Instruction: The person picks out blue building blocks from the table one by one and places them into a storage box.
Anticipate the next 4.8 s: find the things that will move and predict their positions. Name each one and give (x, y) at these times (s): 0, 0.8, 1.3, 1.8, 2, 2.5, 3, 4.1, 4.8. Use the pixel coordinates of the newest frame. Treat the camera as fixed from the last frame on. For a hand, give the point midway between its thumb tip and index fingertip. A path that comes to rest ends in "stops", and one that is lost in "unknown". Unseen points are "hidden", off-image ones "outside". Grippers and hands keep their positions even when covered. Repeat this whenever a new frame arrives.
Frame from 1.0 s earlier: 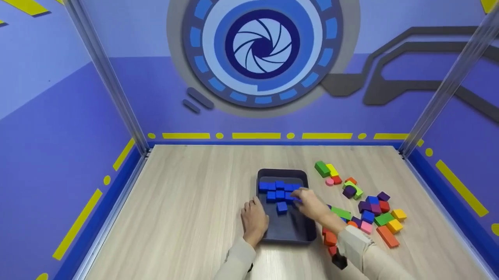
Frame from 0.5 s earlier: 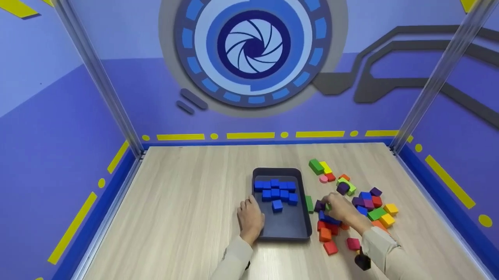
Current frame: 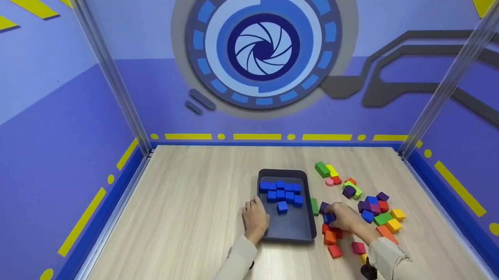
blue cube block: (329, 218) (318, 201) (297, 207) (292, 208) stops
blue cube block: (340, 223) (340, 223) (340, 223) (340, 223) (340, 223) (340, 223) (336, 220) (308, 203) (299, 210)
right hand: (329, 222) (319, 203) (298, 207) (293, 210) (293, 210) (325, 214) (336, 224) (309, 205) (301, 210)

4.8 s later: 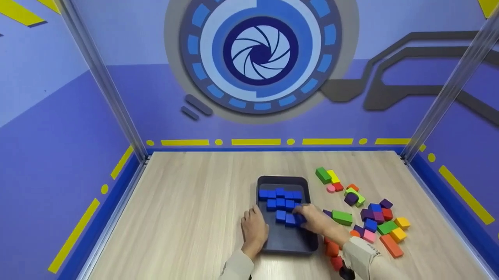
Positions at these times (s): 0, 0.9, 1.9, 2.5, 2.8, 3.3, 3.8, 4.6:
blue cube block: (375, 208) hidden (325, 188) (292, 233) stops
blue cube block: (370, 226) (370, 226) (370, 226) (370, 226) (370, 226) (369, 224) (369, 223) (319, 213)
right hand: (301, 219) (376, 207) (324, 190) (292, 234) (291, 236) (343, 208) (367, 224) (320, 213)

